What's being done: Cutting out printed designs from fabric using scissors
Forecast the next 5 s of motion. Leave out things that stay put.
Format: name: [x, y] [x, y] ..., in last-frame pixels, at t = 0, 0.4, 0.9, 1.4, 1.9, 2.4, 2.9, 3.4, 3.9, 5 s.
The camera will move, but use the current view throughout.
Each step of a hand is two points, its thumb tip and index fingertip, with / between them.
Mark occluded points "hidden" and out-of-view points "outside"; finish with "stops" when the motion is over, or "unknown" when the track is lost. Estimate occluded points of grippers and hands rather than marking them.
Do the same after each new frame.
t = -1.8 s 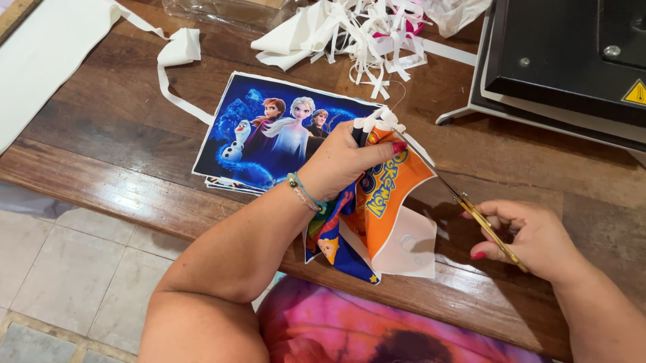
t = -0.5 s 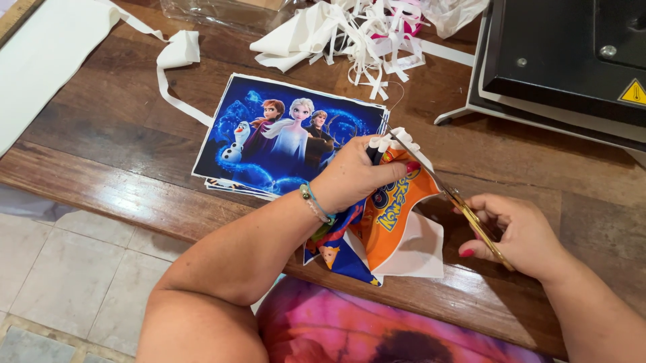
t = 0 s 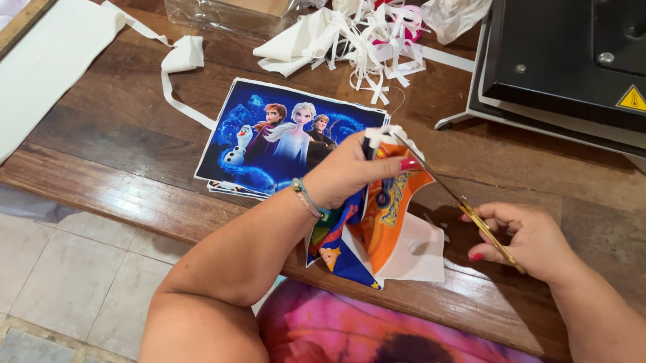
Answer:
left hand: [408, 165]/[415, 153] [405, 167]/[410, 159] [408, 165]/[415, 157] [409, 178]/[417, 168] [408, 165]/[388, 165] [401, 165]/[403, 158] [407, 164]/[410, 156] [410, 168]/[410, 163] [402, 158]/[390, 160] [407, 166]/[407, 162]
right hand: [468, 256]/[466, 219] [470, 259]/[467, 216] [464, 256]/[463, 216] [461, 259]/[460, 215] [466, 256]/[465, 218] [462, 258]/[462, 215] [460, 257]/[460, 215] [460, 254]/[458, 217] [461, 259]/[459, 215] [455, 255]/[453, 214]

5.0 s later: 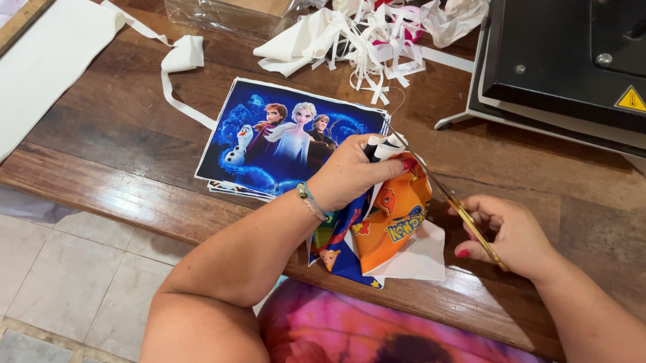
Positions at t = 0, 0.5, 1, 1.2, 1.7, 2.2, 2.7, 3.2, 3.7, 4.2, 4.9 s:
gold-handled scissors: [451, 200] [456, 203] [460, 209] [461, 210] [455, 210] [454, 209] [455, 211] [454, 212] [452, 209] [453, 210] [451, 205]
thin white fabric trimming: [389, 144] [389, 142] [385, 147] [383, 150] [386, 155] [389, 154] [388, 155] [394, 163] [393, 156] stops
left hand: [408, 166]/[408, 162] [405, 161]/[400, 162] [401, 172]/[395, 164] [400, 175]/[405, 167] [393, 187]/[410, 173] [397, 181]/[408, 168] [398, 182]/[402, 171] [396, 189]/[406, 179] [404, 180]/[413, 167] [406, 181]/[414, 164] [413, 172]/[409, 166]
right hand: [455, 255]/[453, 213] [460, 253]/[459, 215] [471, 262]/[462, 225] [473, 262]/[464, 223] [465, 265]/[460, 225] [463, 263]/[460, 223] [465, 263]/[462, 229] [459, 264]/[457, 225] [459, 263]/[457, 224] [462, 263]/[457, 225] [467, 251]/[451, 228]

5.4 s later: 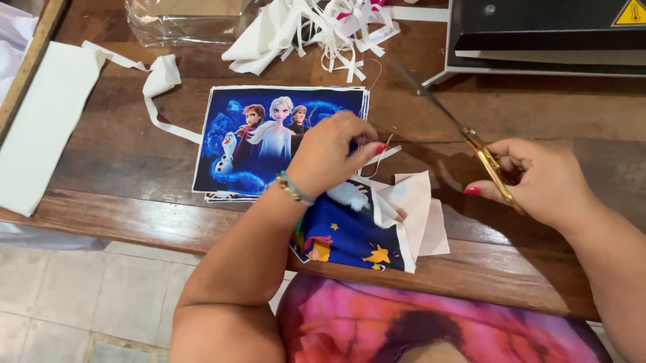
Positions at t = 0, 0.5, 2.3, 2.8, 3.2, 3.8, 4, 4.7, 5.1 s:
gold-handled scissors: [469, 136] [472, 129] hidden [437, 112] [608, 284] [567, 317] [545, 279] [520, 260] [519, 262]
Pokémon and Little Prince printed fabric: [363, 222] [363, 222] [408, 197] [360, 202] [367, 190] [369, 192] [370, 197] [365, 193] [364, 193]
left hand: [384, 152]/[370, 151] [340, 69]/[339, 60] [304, 280]/[305, 263] [275, 256]/[251, 235] [434, 295]/[442, 248] [435, 292]/[444, 262] [438, 291]/[443, 261] [417, 274]/[436, 257] [425, 278]/[436, 256]

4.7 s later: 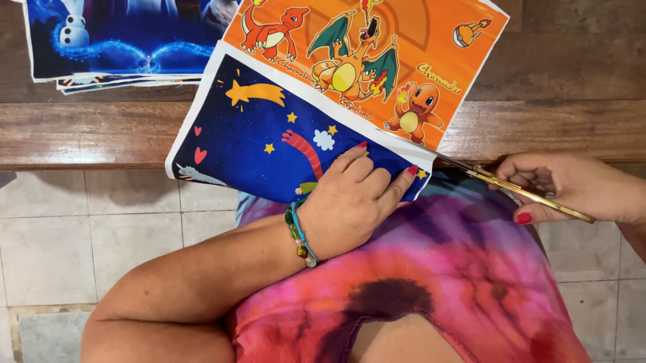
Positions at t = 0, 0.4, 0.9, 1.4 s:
right hand: [516, 222]/[496, 189] [515, 226]/[499, 193] [518, 229]/[508, 198] [513, 225]/[502, 193]

